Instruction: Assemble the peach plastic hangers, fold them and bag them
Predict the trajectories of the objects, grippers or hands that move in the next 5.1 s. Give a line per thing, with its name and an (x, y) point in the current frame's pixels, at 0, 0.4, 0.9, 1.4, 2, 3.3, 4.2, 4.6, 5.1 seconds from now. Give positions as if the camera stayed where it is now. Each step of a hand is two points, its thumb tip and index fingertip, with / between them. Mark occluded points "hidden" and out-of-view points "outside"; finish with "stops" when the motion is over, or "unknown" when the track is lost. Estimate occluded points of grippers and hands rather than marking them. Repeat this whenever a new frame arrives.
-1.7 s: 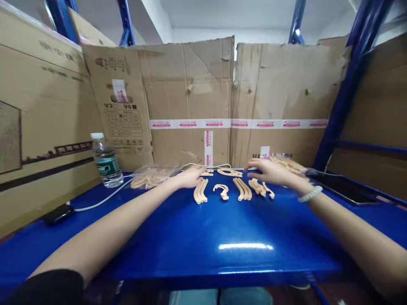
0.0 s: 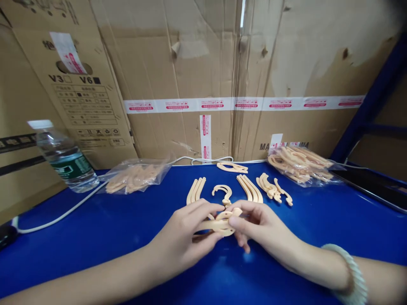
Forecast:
peach folding hanger body: (213, 225) (205, 209) (190, 201) (207, 246) (201, 267) (203, 232) (208, 222) (208, 219) (207, 218)
curved peach hanger arm: hidden (224, 233) (226, 219) (232, 215) hidden (223, 233) (240, 203) (250, 206) (256, 183)
peach hanger hook: hidden (217, 223) (205, 204) hidden hidden hidden (228, 218) (227, 212) (224, 208)
small peach hanger extension: hidden hidden (273, 181) (261, 197) (277, 240) hidden hidden hidden hidden
left hand: (220, 233)/(230, 217) (212, 211)/(218, 202) (201, 189)/(203, 185) (227, 229)/(229, 226) (226, 226)/(220, 247) (216, 207)/(223, 199) (221, 210)/(223, 219) (221, 205)/(223, 215) (216, 201)/(215, 214)
right hand: (226, 220)/(226, 221) (231, 222)/(237, 229) (250, 188)/(253, 197) (236, 216)/(237, 217) (246, 230)/(225, 235) (238, 243)/(220, 241) (241, 233)/(237, 241) (242, 226)/(244, 242) (257, 194)/(242, 193)

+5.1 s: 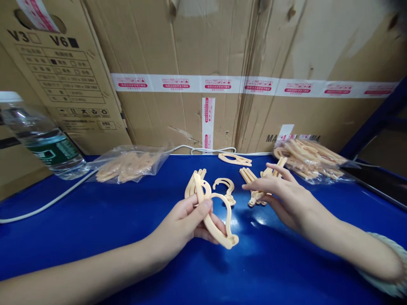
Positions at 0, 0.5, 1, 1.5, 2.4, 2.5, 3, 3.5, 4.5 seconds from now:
peach folding hanger body: (208, 219) (207, 219) (207, 217) (207, 212) (209, 206) (209, 203) (203, 217) (201, 230) (189, 228)
curved peach hanger arm: (267, 181) (255, 182) (257, 182) stops
peach hanger hook: (227, 208) (228, 209) (228, 206) (242, 234) (233, 243) (232, 236) (206, 273) (204, 261) (198, 253)
small peach hanger extension: hidden hidden hidden (217, 184) (224, 217) (229, 213) (252, 222) (259, 242) (272, 185)
left hand: (219, 199)/(216, 213) (220, 200)/(217, 216) (220, 201)/(222, 205) (217, 208)/(220, 192) (214, 208)/(217, 208) (213, 208)/(214, 208) (211, 213)/(224, 200) (218, 228)/(208, 234) (209, 202)/(212, 217)
right hand: (266, 193)/(249, 191) (251, 199)/(239, 199) (249, 202)/(241, 201) (262, 229)/(234, 226) (249, 222)/(233, 202) (252, 221)/(235, 196) (242, 209)/(232, 203) (234, 225)/(235, 240) (270, 181)/(270, 193)

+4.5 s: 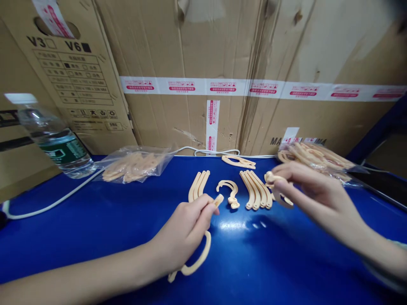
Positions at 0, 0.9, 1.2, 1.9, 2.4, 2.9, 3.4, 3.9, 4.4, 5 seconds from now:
peach folding hanger body: (194, 229) (210, 223) (212, 220) (206, 228) (197, 209) (191, 194) (188, 192) (189, 191) (190, 189) (188, 175)
peach hanger hook: (202, 254) (226, 211) (247, 201) (258, 229) (261, 228) (234, 194) (232, 192) stops
left hand: (214, 204)/(216, 218) (218, 195)/(209, 200) (211, 193)/(207, 184) (232, 248)/(228, 258) (219, 238)/(223, 253) (188, 203)/(197, 207) (184, 210)/(198, 204) (183, 207)/(194, 208) (183, 208)/(195, 208) (183, 211)/(197, 207)
right hand: (276, 184)/(276, 196) (246, 262)/(223, 237) (247, 244)/(237, 234) (245, 262)/(252, 264) (243, 241)/(257, 246) (241, 200)/(234, 202) (252, 193)/(243, 193) (297, 202)/(271, 184) (290, 193)/(274, 190) (279, 191)/(265, 181)

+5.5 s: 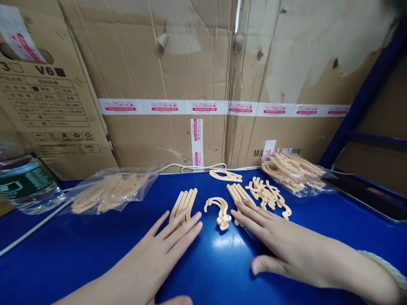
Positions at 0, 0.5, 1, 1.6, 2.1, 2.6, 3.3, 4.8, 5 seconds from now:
peach folding hanger body: (225, 175) (225, 175) (225, 175) (224, 174) (229, 169) (219, 256) (183, 227) outside outside
peach hanger hook: (223, 210) (223, 210) (220, 203) (212, 192) stops
curved peach hanger arm: hidden hidden hidden hidden hidden (227, 281) (230, 243) hidden hidden
small peach hanger extension: hidden hidden hidden hidden hidden hidden (226, 185) outside outside
left hand: (193, 303)/(206, 227) (197, 245)/(202, 204) (225, 219)/(227, 219) (212, 220)/(220, 210) (213, 284)/(233, 286) (212, 249)/(215, 232) (189, 216)/(190, 233) (221, 263)/(210, 291) (222, 259)/(208, 292)
right hand: (250, 276)/(232, 214) (245, 260)/(228, 206) (264, 183)/(254, 178) (229, 177)/(229, 175) (239, 166)/(236, 164) (238, 231)/(229, 228) (244, 200)/(246, 207) (240, 273)/(232, 281) (246, 286)/(231, 290)

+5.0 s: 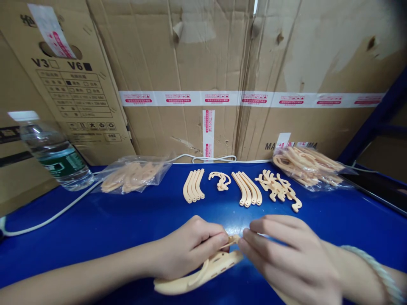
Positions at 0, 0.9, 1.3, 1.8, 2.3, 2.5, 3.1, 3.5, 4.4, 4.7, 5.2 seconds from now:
peach folding hanger body: (197, 278) (203, 235) (207, 234) (211, 221) (210, 217) (204, 217) (206, 215) (205, 214) (202, 205) (203, 213) (200, 237)
curved peach hanger arm: hidden (223, 239) (222, 225) (247, 204) (257, 207) (273, 204) (259, 185) stops
peach hanger hook: hidden (216, 239) (220, 229) (225, 218) (226, 215) (218, 211) (221, 213) (219, 210) (210, 261) (206, 235) (202, 267)
small peach hanger extension: (277, 284) (285, 181) hidden hidden hidden hidden hidden hidden hidden hidden hidden
small peach hanger extension: hidden hidden hidden hidden hidden hidden hidden (205, 194) (253, 222) (258, 228) (243, 237)
left hand: (231, 236)/(218, 261) (216, 198)/(221, 200) (215, 193)/(222, 205) (217, 207)/(219, 221) (216, 205)/(219, 218) (209, 196)/(213, 210) (211, 196)/(213, 209) (217, 207)/(214, 195) (209, 205)/(212, 194) (212, 213)/(218, 203) (217, 234)/(211, 244)
right hand: (253, 259)/(239, 262) (279, 173)/(271, 176) (237, 275)/(219, 269) (244, 235)/(233, 237) (248, 227)/(250, 246) (254, 224)/(249, 236) (269, 194)/(264, 202) (259, 200)/(240, 196) (247, 207)/(241, 204) (239, 212)/(243, 222) (234, 243)/(246, 264)

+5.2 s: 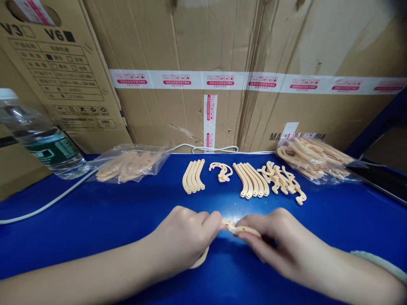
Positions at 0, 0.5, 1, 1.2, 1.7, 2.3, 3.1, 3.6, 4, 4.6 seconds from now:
peach folding hanger body: (200, 229) (189, 217) (196, 219) (200, 218) (208, 214) (205, 228) (192, 204) (181, 176) stops
peach hanger hook: (202, 259) (207, 233) (220, 221) (225, 214) (247, 200) (255, 222) (256, 224) (247, 199) (230, 172) (224, 169)
small peach hanger extension: (247, 230) (283, 168) (278, 172) hidden hidden hidden hidden hidden hidden hidden
left hand: (218, 226)/(211, 236) (212, 194)/(216, 201) (210, 186)/(207, 189) (213, 190)/(207, 188) (215, 196)/(204, 179) (234, 245)/(229, 246) (217, 233)/(217, 246) (182, 189)/(190, 190) (182, 194)/(193, 188) (185, 194)/(195, 188)
right hand: (237, 236)/(248, 257) (278, 167)/(277, 175) (282, 172)/(274, 181) (258, 205)/(239, 199) (237, 242)/(233, 231) (237, 256)/(240, 248) (239, 242)/(245, 234) (243, 212)/(242, 211) (233, 179)/(225, 179) (276, 194)/(264, 170)

